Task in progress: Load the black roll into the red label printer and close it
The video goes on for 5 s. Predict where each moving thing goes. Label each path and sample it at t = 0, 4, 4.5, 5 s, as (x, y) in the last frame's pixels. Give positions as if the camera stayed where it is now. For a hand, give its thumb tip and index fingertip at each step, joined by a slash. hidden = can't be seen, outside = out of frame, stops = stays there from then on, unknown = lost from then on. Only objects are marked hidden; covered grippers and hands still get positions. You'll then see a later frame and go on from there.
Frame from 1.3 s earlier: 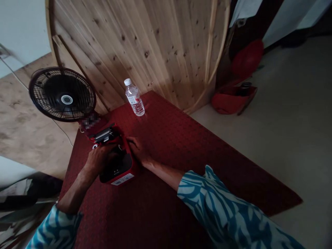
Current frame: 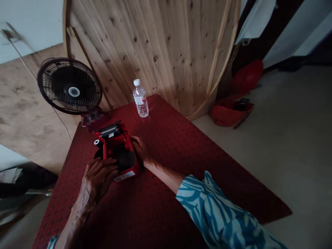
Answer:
black roll with white core: (118, 150) hidden (117, 149) (78, 168)

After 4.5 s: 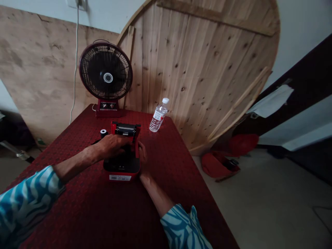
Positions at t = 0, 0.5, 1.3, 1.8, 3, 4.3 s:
black roll with white core: (124, 146) (79, 144) (81, 151) stops
black roll with white core: (104, 134) (104, 134) (103, 134) (103, 140) (125, 151) (119, 151)
left hand: (122, 151)/(130, 147) (82, 146)/(81, 140) (103, 136)/(104, 135) (101, 144)/(105, 137) (118, 157)/(121, 159) (119, 174)/(124, 168)

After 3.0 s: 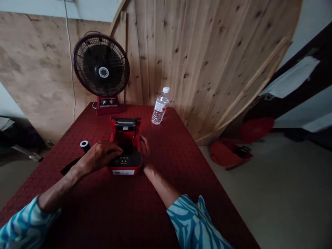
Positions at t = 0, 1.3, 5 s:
left hand: (120, 153)/(124, 154) (122, 169)/(126, 163) (122, 143)/(128, 143)

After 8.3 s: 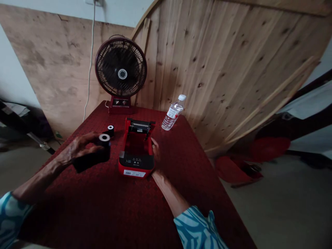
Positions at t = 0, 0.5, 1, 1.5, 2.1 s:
black roll with white core: (104, 145) (137, 144) (137, 144) stops
left hand: (102, 145)/(102, 140) (135, 146)/(137, 143) (134, 146)/(139, 146) (135, 152)/(137, 153) (134, 162)/(137, 162)

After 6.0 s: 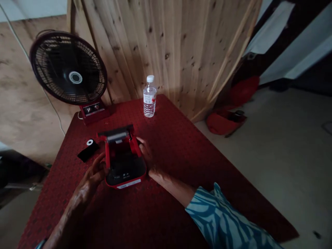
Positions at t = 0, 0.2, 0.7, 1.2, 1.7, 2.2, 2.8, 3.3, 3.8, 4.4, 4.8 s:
black roll with white core: (122, 158) (122, 158) (122, 158) (123, 151) (123, 157) (72, 137) (92, 159) stops
black roll with white core: (92, 146) (92, 146) (92, 146) (92, 146) (92, 146) (92, 146) (92, 146) (92, 144) (102, 146) (120, 149) (124, 149)
left hand: (109, 167)/(108, 151) (109, 167)/(106, 151) (111, 158)/(112, 152) (122, 153)/(127, 151) (117, 154)/(119, 147) (75, 138)/(69, 132) (87, 158)/(84, 150) (92, 146)/(92, 142) unknown

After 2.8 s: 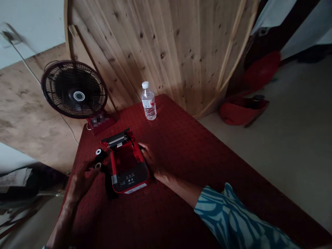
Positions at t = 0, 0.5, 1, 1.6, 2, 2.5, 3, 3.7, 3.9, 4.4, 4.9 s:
black roll with white core: (101, 154) (100, 154) (109, 155) (124, 158) (128, 157) (123, 166) (121, 171) (127, 157) (127, 156) (126, 161) (127, 161)
left hand: (97, 167)/(94, 159) (100, 156)/(101, 151) unknown

